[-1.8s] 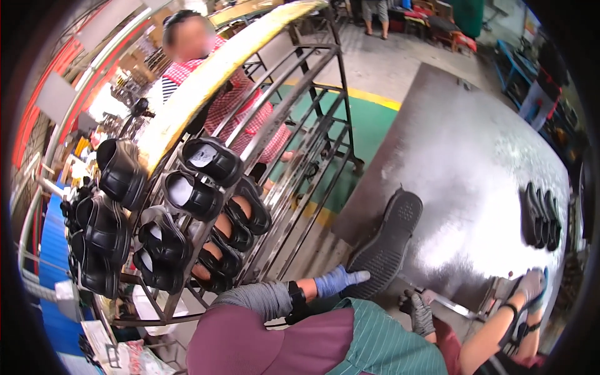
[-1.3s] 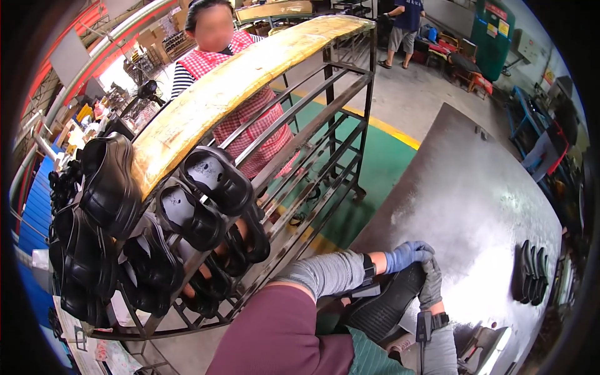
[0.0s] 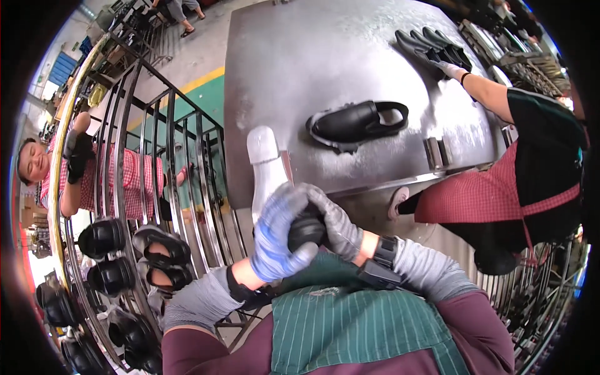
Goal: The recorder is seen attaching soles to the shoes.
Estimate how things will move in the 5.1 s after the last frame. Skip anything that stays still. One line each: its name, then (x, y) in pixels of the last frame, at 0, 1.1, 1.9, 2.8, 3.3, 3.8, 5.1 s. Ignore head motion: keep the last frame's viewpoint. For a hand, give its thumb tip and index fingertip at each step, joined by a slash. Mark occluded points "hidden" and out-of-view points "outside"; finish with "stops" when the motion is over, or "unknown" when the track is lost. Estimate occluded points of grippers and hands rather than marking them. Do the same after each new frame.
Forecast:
black slip-on shoe: (306, 230) (392, 133) (384, 146) (73, 136) (64, 126) (51, 118) (51, 118)
black slip-on shoe: (358, 124) (358, 124) (345, 137) (55, 140) (49, 148) (42, 160) (42, 160)
black ridged-sole shoe: hidden hidden hidden hidden outside outside (383, 2)
silver metal shoe last: (267, 169) (310, 63) (403, 33) (403, 33) (403, 33) (403, 33) hidden
left hand: (318, 244)/(305, 198) (295, 91)/(297, 85) (365, 183)/(363, 166) (53, 163)/(53, 166) (34, 135)/(34, 143) (262, 87)/(261, 79) (332, 30)/(334, 36)
right hand: (312, 191)/(297, 191) (401, 175)/(399, 179) (376, 191)/(369, 184) (398, 154)/(395, 139) (388, 175)/(390, 157) (375, 140)/(376, 134) (396, 19)/(396, 24)

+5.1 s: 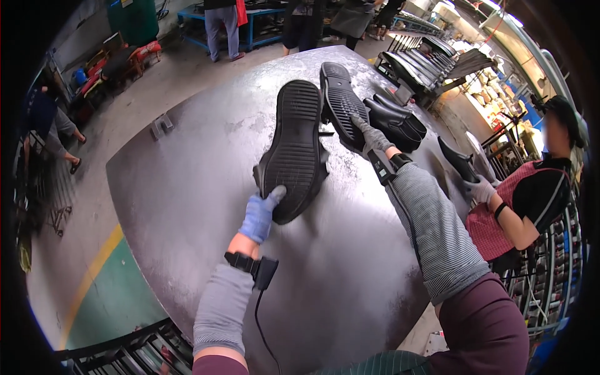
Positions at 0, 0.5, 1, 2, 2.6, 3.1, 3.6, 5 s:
black shoe with tan insole: (293, 150) (315, 369) outside outside outside (417, 299) (409, 286) (409, 286)
black ridged-sole shoe: (343, 105) (391, 235) (401, 353) (393, 337) (393, 337) (393, 337) (397, 353) outside
silver metal shoe last: hidden hidden hidden hidden outside outside (304, 354) hidden
left hand: (282, 190)/(280, 189) outside/(286, 365) outside outside outside outside outside/(286, 357) outside
right hand: (351, 118)/(347, 121) (380, 247)/(365, 243) (398, 331)/(383, 327) outside outside (417, 332)/(422, 319) (409, 356)/(398, 333) outside

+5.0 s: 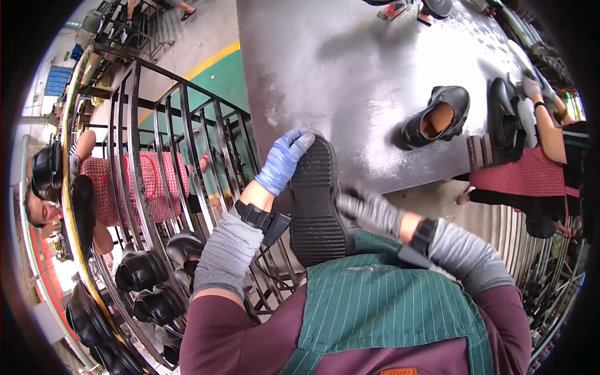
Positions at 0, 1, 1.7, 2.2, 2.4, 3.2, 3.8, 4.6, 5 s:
black shoe with tan insole: (435, 118) (435, 118) (435, 118) (435, 118) (435, 118) (456, 120) (282, 124) (143, 37) (75, 34)
black ridged-sole shoe: (317, 202) (319, 210) (335, 283) (404, 178) (412, 87) (414, 119) (233, 150) (66, 94) hidden
silver metal shoe last: hidden hidden (314, 199) (310, 215) (308, 180) outside stops
left hand: (313, 137)/(313, 134) (299, 129)/(315, 133) (339, 253)/(337, 213) (317, 248)/(292, 227) (310, 213)/(295, 196) (420, 111)/(418, 111) (269, 169)/(261, 162) (118, 132)/(121, 117) (64, 58)/(67, 59)
right hand: (340, 205)/(336, 192) (294, 152)/(294, 138) (336, 235)/(326, 223) (405, 202)/(414, 192) (392, 114)/(403, 109) (440, 152)/(453, 144) (415, 160)/(410, 136) (426, 140)/(429, 120) (436, 148)/(443, 132)

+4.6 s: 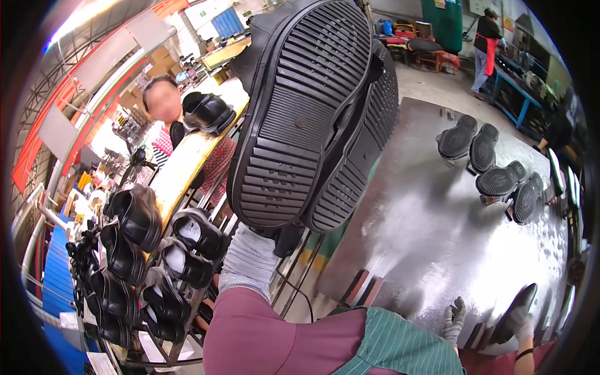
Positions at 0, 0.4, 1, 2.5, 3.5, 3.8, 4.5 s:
black shoe with tan insole: (361, 141) (304, 47) (271, 65) stops
black ridged-sole shoe: (295, 112) (281, 37) (246, 81) stops
black ridged-sole shoe: (500, 180) (500, 180) (500, 180) (422, 235) (441, 223) (441, 218) (427, 230)
metal pin with red knob: hidden hidden hidden (513, 176) (528, 172) (487, 206) (441, 229)
left hand: (291, 162)/(298, 154) (278, 47)/(278, 48) (372, 97)/(380, 87) (386, 256)/(383, 234) (421, 260)/(415, 222) (416, 254)/(415, 209) (405, 263)/(405, 211)
right hand: (449, 310)/(460, 298) (451, 320)/(464, 311) (458, 303)/(471, 297) (520, 217)/(534, 212) (525, 174)/(527, 170) (486, 236)/(487, 218) (445, 223)/(443, 223)

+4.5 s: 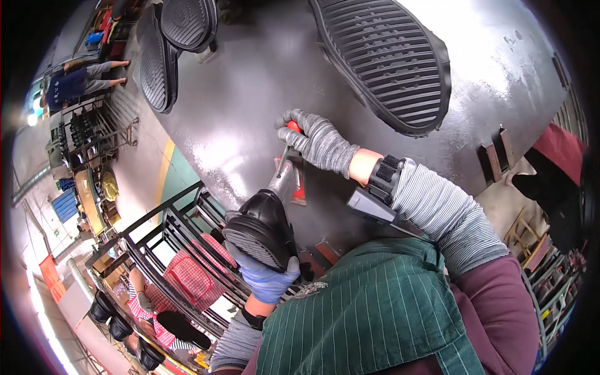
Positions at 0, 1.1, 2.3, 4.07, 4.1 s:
black ridged-sole shoe: (260, 232) (279, 220) (327, 316) stops
black ridged-sole shoe: (384, 56) (376, 35) (372, 241) stops
left hand: (299, 259)/(225, 239) (264, 258)/(278, 230) (261, 284)/(277, 266) (300, 306)/(298, 283) (300, 306)/(299, 283)
right hand: (281, 132)/(281, 126) (387, 47)/(379, 44) (281, 296)/(273, 281) (304, 306)/(314, 277) (304, 306)/(314, 277)

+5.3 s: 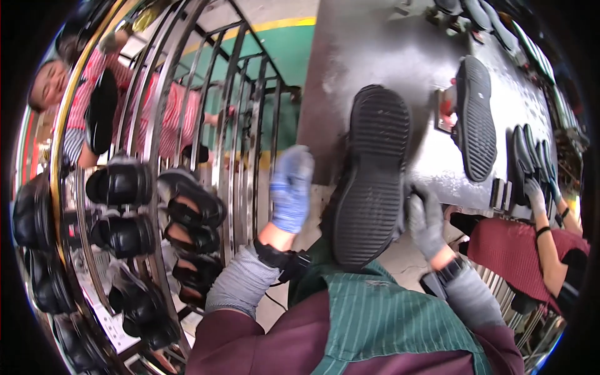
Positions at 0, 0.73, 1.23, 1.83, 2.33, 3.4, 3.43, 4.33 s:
black ridged-sole shoe: (371, 178) (371, 178) (371, 178) (371, 178) (344, 180) (365, 178) (365, 177) (373, 175)
yellow wooden stick: hidden hidden (267, 183) (372, 173) (353, 76) hidden hidden hidden
left hand: (305, 160)/(302, 149) (333, 151)/(329, 143) (282, 184)/(282, 182) (334, 175)/(351, 171) (346, 106)/(357, 113) (405, 110)/(403, 92) (403, 110)/(401, 92) (417, 78)/(412, 65)
right hand: (412, 201)/(417, 186) (447, 305)/(452, 300) (433, 287)/(437, 279) (461, 168)/(437, 156) (345, 15)/(336, 27) (406, 84)/(387, 84) (404, 82)/(387, 84) (407, 63)/(393, 62)

